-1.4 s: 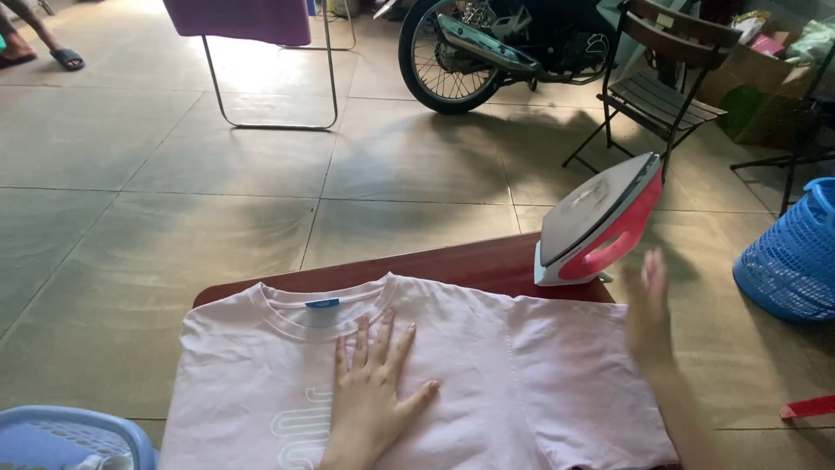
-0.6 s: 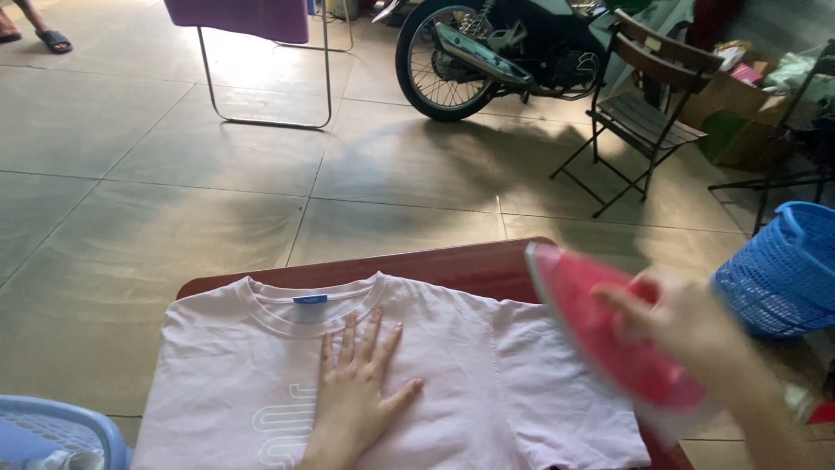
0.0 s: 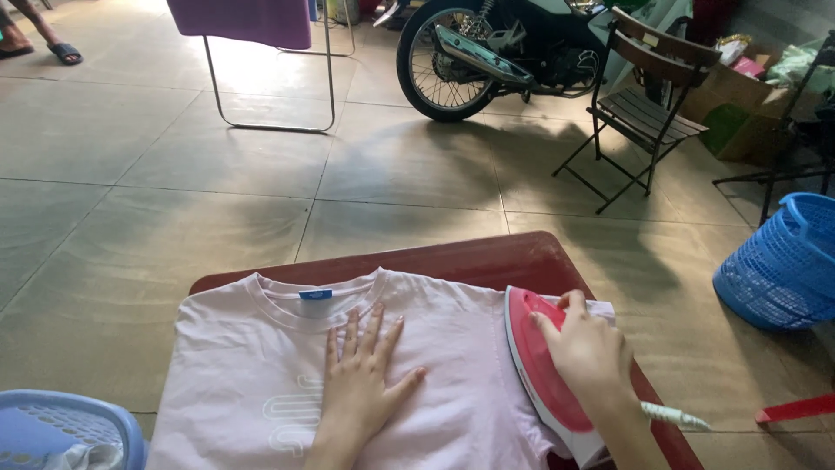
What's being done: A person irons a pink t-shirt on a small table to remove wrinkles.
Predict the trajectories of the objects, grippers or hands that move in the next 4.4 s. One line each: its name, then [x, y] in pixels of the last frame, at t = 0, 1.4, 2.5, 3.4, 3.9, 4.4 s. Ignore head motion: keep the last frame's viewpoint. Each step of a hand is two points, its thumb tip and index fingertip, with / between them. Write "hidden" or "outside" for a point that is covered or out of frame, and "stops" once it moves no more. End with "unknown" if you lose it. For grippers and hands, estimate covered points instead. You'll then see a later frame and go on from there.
left hand: [424, 370]/[401, 317] [234, 371]/[241, 342] outside unknown
right hand: [537, 310]/[565, 311] [514, 328]/[537, 317] [532, 307]/[559, 305] [531, 315]/[555, 305] [527, 323]/[551, 313] [519, 358]/[527, 332]

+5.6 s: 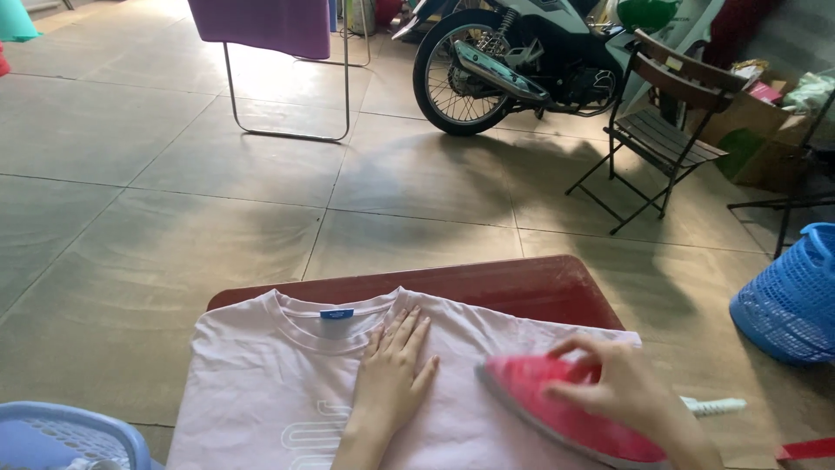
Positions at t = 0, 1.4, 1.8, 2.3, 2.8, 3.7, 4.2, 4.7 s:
pink and white clothes iron: [577, 407] [535, 390] [517, 386] [498, 374] [494, 369] [486, 357] [478, 355] [474, 351]
left hand: [436, 357]/[427, 316] [420, 350]/[414, 313] [415, 350]/[415, 313] [406, 344]/[404, 310] [401, 345]/[401, 311] [399, 355]/[400, 308] stops
right hand: [544, 394]/[550, 363] [500, 380]/[508, 351] [477, 354]/[498, 334] [460, 350]/[480, 331] [453, 344]/[473, 326] [455, 312]/[478, 305] [442, 322]/[465, 309] [442, 317]/[467, 302]

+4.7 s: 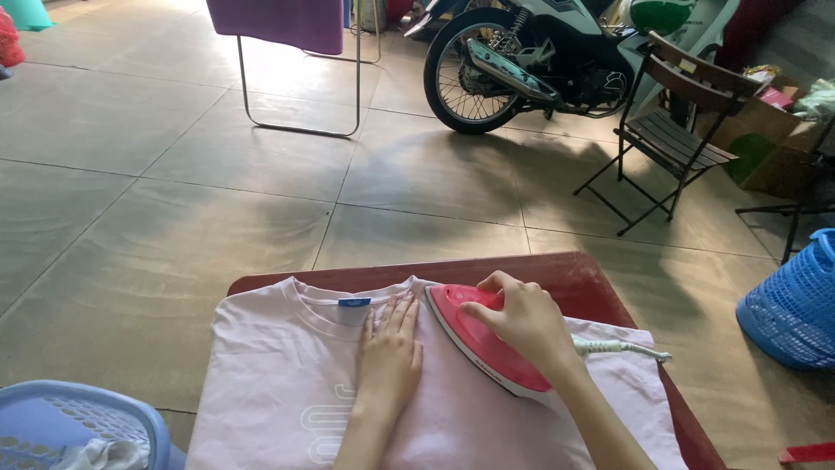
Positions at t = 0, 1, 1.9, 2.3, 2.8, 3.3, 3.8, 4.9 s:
pink and white clothes iron: [492, 339] [478, 336] [471, 323] [469, 319] [471, 326] [520, 339] [604, 400] [616, 381]
right hand: [462, 305]/[485, 292] [447, 308]/[470, 289] [439, 292]/[460, 278] [437, 284]/[461, 273] [440, 290]/[466, 275] [486, 298]/[511, 287] [571, 363]/[591, 346] [580, 337]/[602, 326]

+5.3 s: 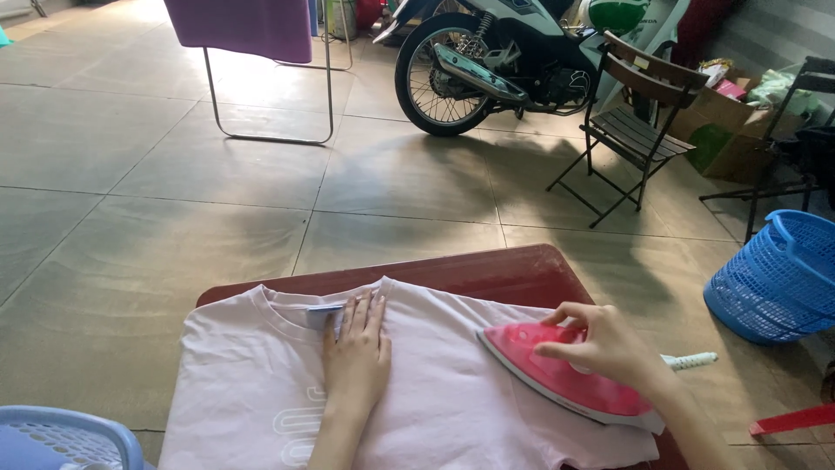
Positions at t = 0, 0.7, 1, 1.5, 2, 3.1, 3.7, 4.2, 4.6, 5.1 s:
pink and white clothes iron: [568, 373] [565, 354] [562, 365] [559, 363] [558, 357] [555, 346] [552, 354] [544, 350] [548, 394] [563, 407]
right hand: [535, 350]/[545, 330] [529, 327]/[548, 313] [529, 342]/[538, 324] [527, 345]/[535, 323] [523, 335]/[532, 316] [525, 313]/[543, 300] [521, 341]/[528, 317] [511, 326]/[526, 312] [534, 397]/[521, 371] [531, 396]/[556, 411]

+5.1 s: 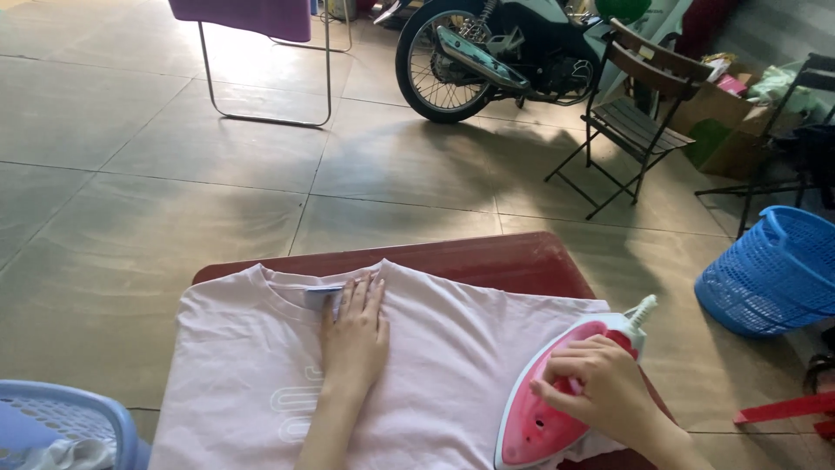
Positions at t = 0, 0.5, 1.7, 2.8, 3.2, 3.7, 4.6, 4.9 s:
pink and white clothes iron: [562, 389] [571, 388] [533, 316] [507, 312] [513, 332] [498, 314] [486, 317] [479, 333]
right hand: [530, 378]/[555, 393] [548, 378]/[567, 395] [516, 261]/[518, 285] [494, 252]/[498, 276] [496, 304]/[512, 314] [468, 267]/[486, 288] [465, 271]/[472, 286] [463, 301]/[475, 308]

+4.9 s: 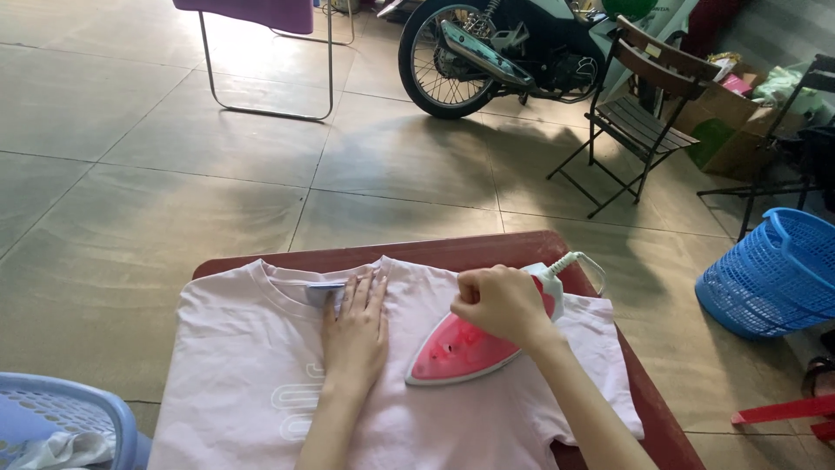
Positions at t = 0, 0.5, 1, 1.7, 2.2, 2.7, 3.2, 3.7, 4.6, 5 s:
pink and white clothes iron: [483, 333] [478, 314] [476, 326] [475, 325] [473, 315] [475, 329] [523, 313] [443, 368] [437, 349] [433, 345]
right hand: [467, 300]/[479, 307] [458, 269]/[469, 282] [453, 294]/[469, 300] [454, 296]/[467, 302] [456, 274]/[467, 286] [461, 333]/[456, 297] [512, 299]/[523, 279] [424, 322]/[433, 308] [419, 305]/[423, 295] [418, 303]/[423, 291]

